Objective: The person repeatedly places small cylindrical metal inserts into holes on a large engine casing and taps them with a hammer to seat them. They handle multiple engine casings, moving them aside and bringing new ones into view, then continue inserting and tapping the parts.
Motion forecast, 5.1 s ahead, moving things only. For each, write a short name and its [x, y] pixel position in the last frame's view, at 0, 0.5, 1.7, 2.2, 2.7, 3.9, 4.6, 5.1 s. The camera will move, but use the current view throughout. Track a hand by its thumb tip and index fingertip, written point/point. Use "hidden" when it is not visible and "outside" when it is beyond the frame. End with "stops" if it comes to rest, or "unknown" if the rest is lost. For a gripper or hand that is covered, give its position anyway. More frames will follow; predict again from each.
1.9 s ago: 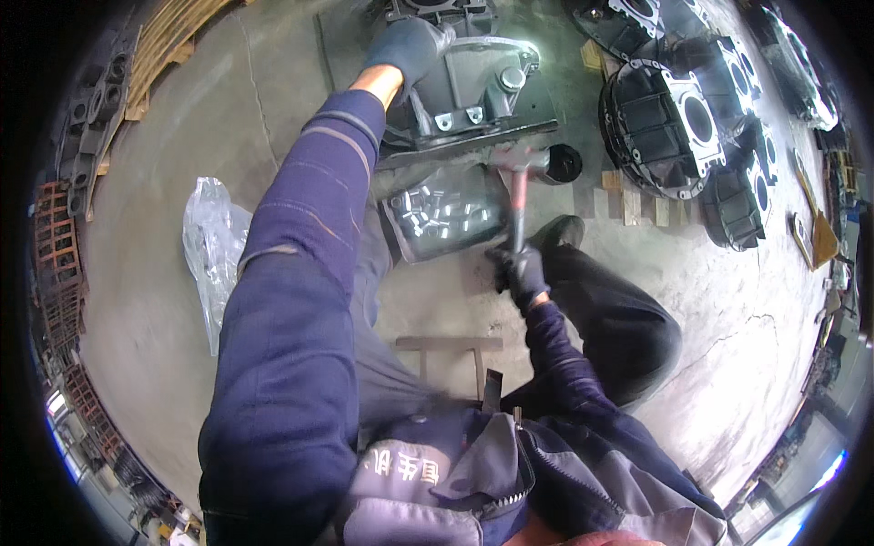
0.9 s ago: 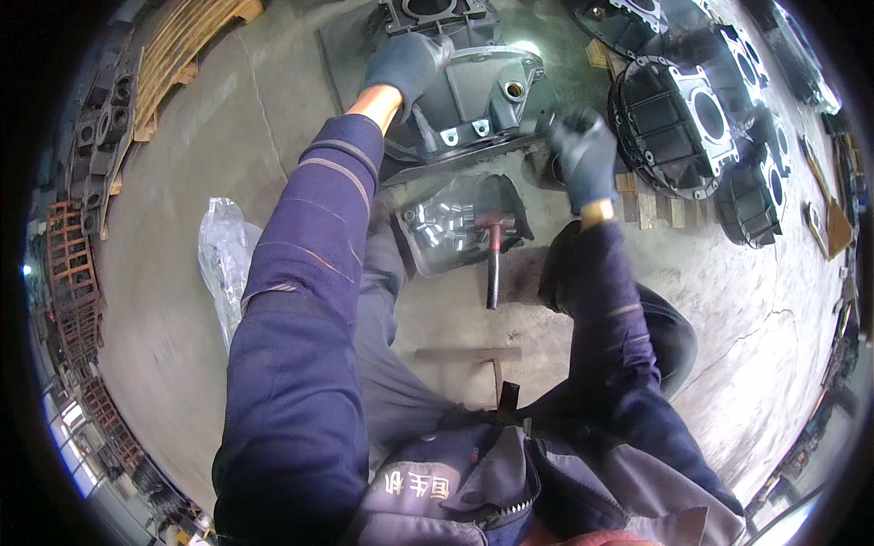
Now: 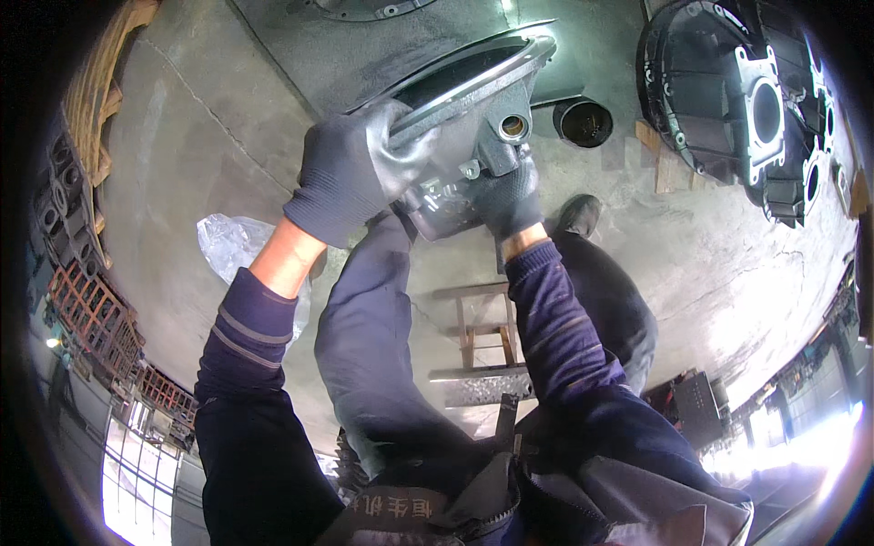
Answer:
grey bell-shaped engine casing: [457, 126] [434, 124] [749, 407] [802, 377] [834, 349] hidden hidden outside
left hand: [436, 137]/[409, 118] [449, 143]/[417, 124] [731, 482]/[738, 467] [809, 452]/[816, 433] unknown
right hand: [468, 164]/[478, 135] [517, 137]/[500, 120] [723, 426]/[721, 403] [792, 385]/[790, 364] [818, 348]/[816, 332] unknown

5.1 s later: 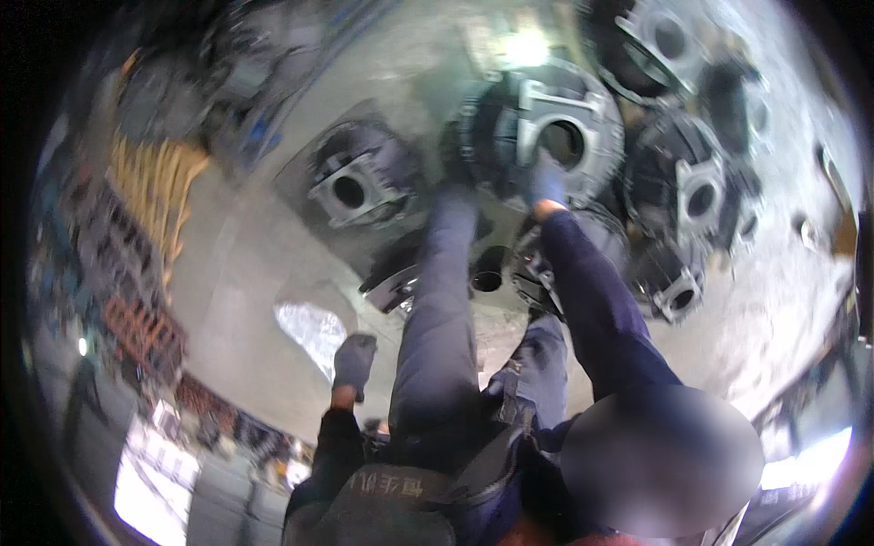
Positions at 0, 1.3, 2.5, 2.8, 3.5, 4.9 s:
grey bell-shaped engine casing: [541, 132] [561, 127] stops
grey bell-shaped engine casing: [362, 175] [362, 175] [368, 178] [340, 274] [416, 328] [398, 278]
left hand: [374, 342]/[373, 338] [336, 456]/[329, 448] [346, 317]/[342, 312] [325, 323]/[321, 308] [406, 361]/[401, 348] [351, 288]/[348, 274]
right hand: [515, 170]/[539, 152] [578, 376]/[574, 365] [357, 174]/[368, 163] [370, 239]/[370, 222] [444, 326]/[438, 312] [429, 295]/[415, 282]

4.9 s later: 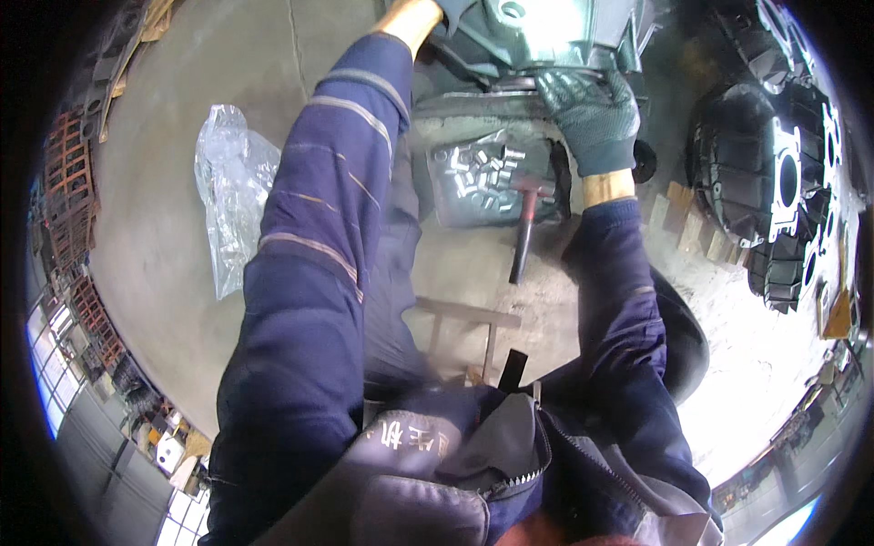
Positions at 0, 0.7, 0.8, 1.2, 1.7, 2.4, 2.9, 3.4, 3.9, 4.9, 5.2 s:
grey bell-shaped engine casing: [539, 38] [518, 77] [522, 77] [541, 20] [544, 20] [528, 7] stops
small cylindrical metal insert: hidden hidden hidden hidden [598, 104] [575, 71] [509, 36] [519, 17] [684, 110] [693, 141] [674, 133]
left hand: outside outside outside outside outside [539, 77]/[561, 46] [453, 44]/outside [468, 24]/outside [643, 89]/[664, 81] [683, 121]/[702, 111] [653, 106]/[675, 88]
right hand: [610, 73]/[567, 62] [544, 173]/[549, 170] [530, 170]/[540, 167] [510, 169]/[522, 172] [584, 108]/[592, 106] [576, 101]/[595, 44] [494, 67]/[493, 2] [503, 52]/outside [670, 130]/[695, 108] [680, 153]/[713, 127] [662, 143]/[695, 102]

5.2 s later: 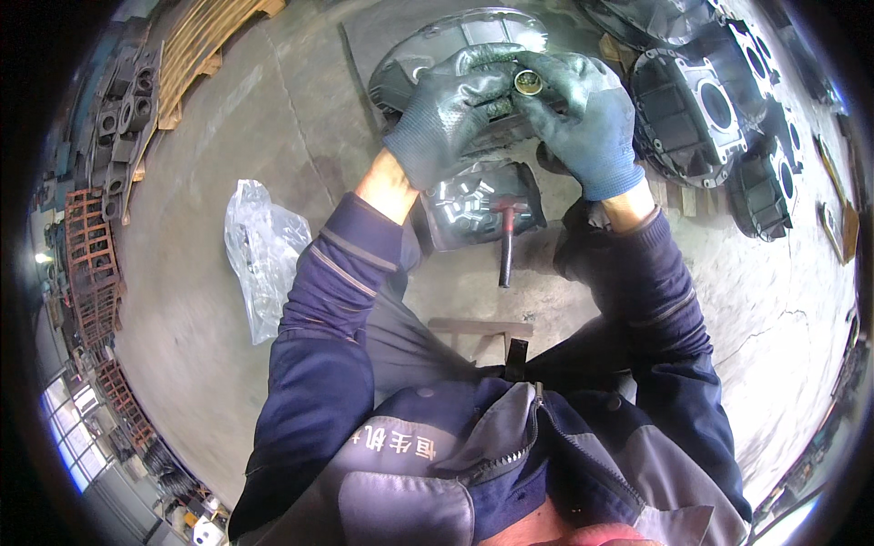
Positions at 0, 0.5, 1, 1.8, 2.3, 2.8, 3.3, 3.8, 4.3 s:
grey bell-shaped engine casing: [457, 57] [457, 57] [457, 57] [457, 57] [457, 57] [458, 81] [450, 112] stops
small cylindrical metal insert: [527, 83] [506, 79] [518, 65] [503, 69] [509, 74] [590, 124] [586, 158] stops
left hand: [500, 74]/[519, 60] [508, 88]/[523, 54] [492, 72]/[500, 52] [495, 71]/[489, 40] [496, 71]/[497, 49] [389, 25]/[378, 30] [380, 28]/[382, 42] [381, 24]/[390, 33] [385, 27]/[397, 31]
right hand: [526, 94]/[527, 60] [512, 100]/[514, 69] [511, 94]/[512, 67] [520, 94]/[517, 58] [516, 97]/[514, 61] [586, 130]/[593, 115] [586, 159]/[589, 153] stops

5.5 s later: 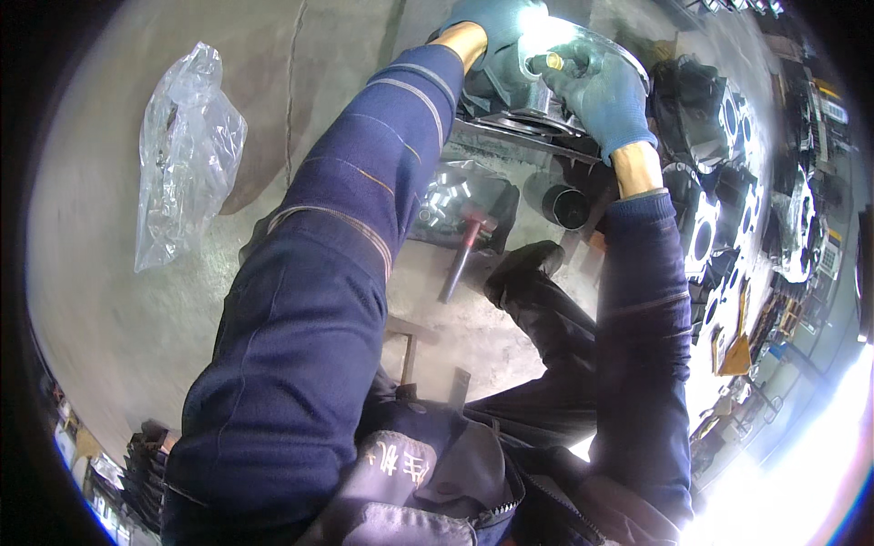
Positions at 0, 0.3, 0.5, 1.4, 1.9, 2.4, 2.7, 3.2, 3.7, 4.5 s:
red-handled hammer: [467, 246] [467, 246] [467, 246] [467, 246] [466, 239] [545, 212] [665, 119] [637, 95] [638, 102] [435, 235]
grey bell-shaped engine casing: [546, 82] [547, 82] [546, 80] [551, 77] [546, 76] [551, 77] [550, 76] [551, 76] [548, 78] [488, 112]
left hand: [537, 9]/[519, 16] [542, 11]/[523, 18] [539, 9]/[520, 18] [532, 7]/[513, 10] [516, 3]/[494, 11] [528, 5]/[506, 10] [530, 6]/[507, 10] [534, 7]/[510, 10] [530, 6]/[509, 9] outside
right hand: [545, 69]/[555, 56] [542, 71]/[554, 59] [541, 68]/[553, 59] [511, 201]/[521, 203] [453, 246]/[447, 253] [519, 242]/[514, 232] [615, 176]/[613, 181] [596, 153]/[605, 149] [592, 151]/[601, 151] [433, 237]/[431, 242]

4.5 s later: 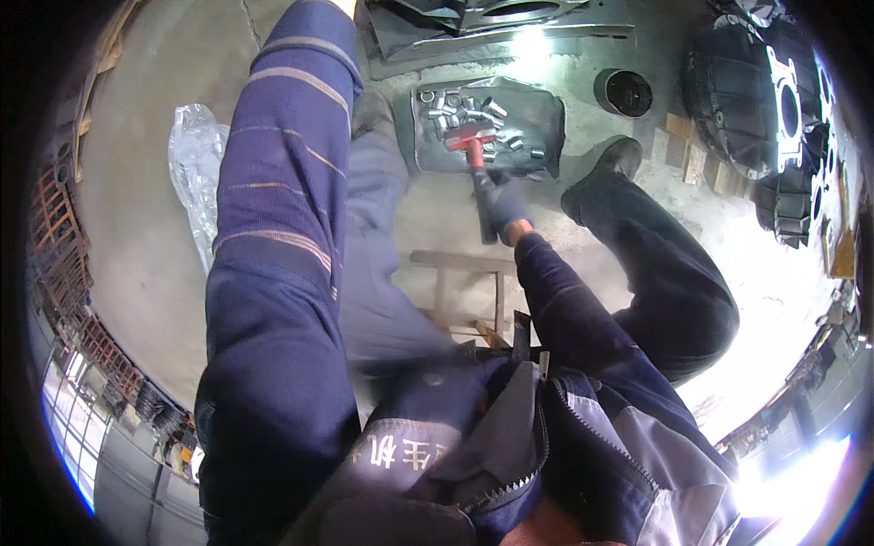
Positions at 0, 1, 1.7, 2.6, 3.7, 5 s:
red-handled hammer: [477, 167] [478, 169] [478, 169] [547, 81] hidden outside
grey bell-shaped engine casing: [478, 19] outside outside outside outside outside
round-headed steel driver punch: hidden [533, 97] outside outside stops
right hand: [481, 168]/[484, 173] [513, 89]/[518, 88] outside [544, 139]/[543, 144] outside [614, 1]/outside

